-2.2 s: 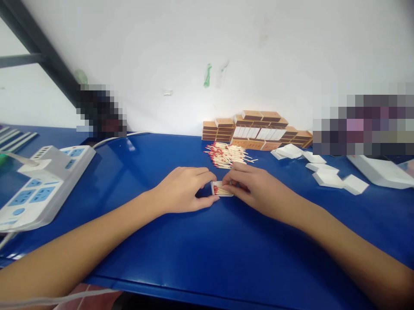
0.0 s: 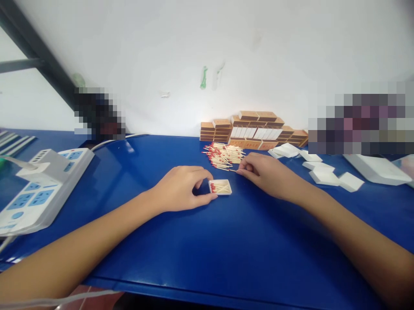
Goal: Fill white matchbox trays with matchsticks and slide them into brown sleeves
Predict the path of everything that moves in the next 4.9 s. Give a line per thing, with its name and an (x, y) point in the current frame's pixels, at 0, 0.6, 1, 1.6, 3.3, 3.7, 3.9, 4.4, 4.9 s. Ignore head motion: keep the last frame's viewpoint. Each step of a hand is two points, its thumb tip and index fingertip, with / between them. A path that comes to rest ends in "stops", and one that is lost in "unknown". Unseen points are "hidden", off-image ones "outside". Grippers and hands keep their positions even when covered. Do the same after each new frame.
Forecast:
red-tipped matchstick: (232, 171) (220, 187) (219, 187) hidden hidden hidden hidden hidden hidden
red-tipped matchstick: hidden hidden hidden hidden (246, 160) (246, 161) (245, 159) (230, 167) (222, 185)
right hand: (240, 169)/(244, 173) (227, 188)/(229, 192) (225, 189)/(226, 194) (237, 169)/(240, 173) (337, 119)/(333, 113) (248, 161)/(252, 163) (248, 159)/(252, 162) (236, 167)/(240, 172) (227, 172)/(230, 172)

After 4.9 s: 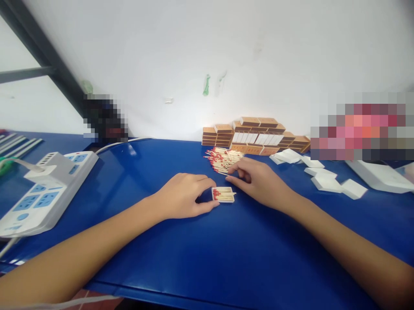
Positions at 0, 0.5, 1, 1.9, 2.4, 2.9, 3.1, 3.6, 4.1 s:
red-tipped matchstick: hidden (221, 172) (229, 175) (221, 186) (219, 188) hidden hidden hidden hidden
right hand: (229, 176)/(232, 176) (225, 172)/(229, 176) (234, 174)/(238, 178) (233, 186)/(232, 190) (227, 191)/(227, 192) (226, 188)/(225, 193) (227, 188)/(224, 191) (235, 184)/(231, 183) (225, 190)/(225, 191)

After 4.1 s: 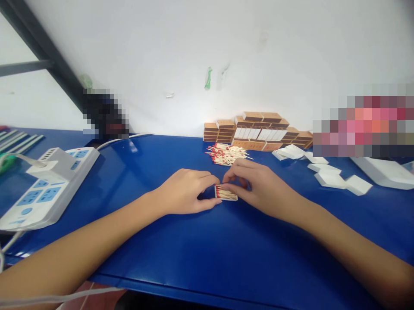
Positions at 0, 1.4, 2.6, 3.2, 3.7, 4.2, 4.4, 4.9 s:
white matchbox tray: (226, 192) (225, 191) (224, 190) (222, 190) (221, 188) (219, 185) (219, 186) (222, 181)
red-tipped matchstick: hidden (236, 164) (225, 184) (221, 223) (228, 177) (219, 182) (219, 184) hidden
left hand: (219, 200)/(215, 192) (220, 199)/(217, 187) (219, 199)/(217, 188) (217, 198)/(216, 189) (219, 195)/(215, 185) (216, 193)/(214, 183) (216, 194)/(215, 184) (218, 191)/(216, 180)
right hand: (226, 187)/(226, 188) (236, 168)/(238, 167) (233, 179)/(237, 183) (222, 224)/(224, 220) (231, 178)/(223, 172) (224, 180)/(225, 184) (224, 185)/(224, 188) (240, 166)/(239, 169)

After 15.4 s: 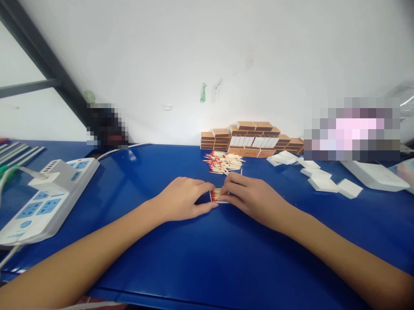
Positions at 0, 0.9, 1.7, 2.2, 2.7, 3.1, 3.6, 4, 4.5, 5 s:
white matchbox tray: (220, 195) (220, 196) (218, 188) (219, 190) (220, 190) (220, 192) (219, 182) (214, 171) (217, 176) (217, 193)
brown matchbox sleeve: (283, 137) (283, 137) (283, 137) (283, 137) (283, 137) (283, 137) (293, 132) (235, 161) (231, 169) (217, 190)
red-tipped matchstick: hidden hidden (241, 172) (243, 174) (223, 185) hidden hidden hidden hidden hidden
left hand: (217, 204)/(213, 194) (217, 203)/(214, 193) (215, 199)/(213, 186) (215, 200)/(214, 188) (216, 200)/(215, 188) (216, 201)/(214, 188) (215, 192)/(211, 179) (211, 182)/(209, 169) (216, 188)/(214, 174) (224, 212)/(219, 176)
right hand: (222, 196)/(223, 197) (222, 196)/(224, 197) (256, 154)/(260, 158) (246, 172)/(251, 177) (229, 183)/(230, 187) (294, 131)/(299, 138) (295, 127)/(303, 135) (242, 153)/(246, 166) (236, 162)/(235, 160) (224, 187)/(210, 176)

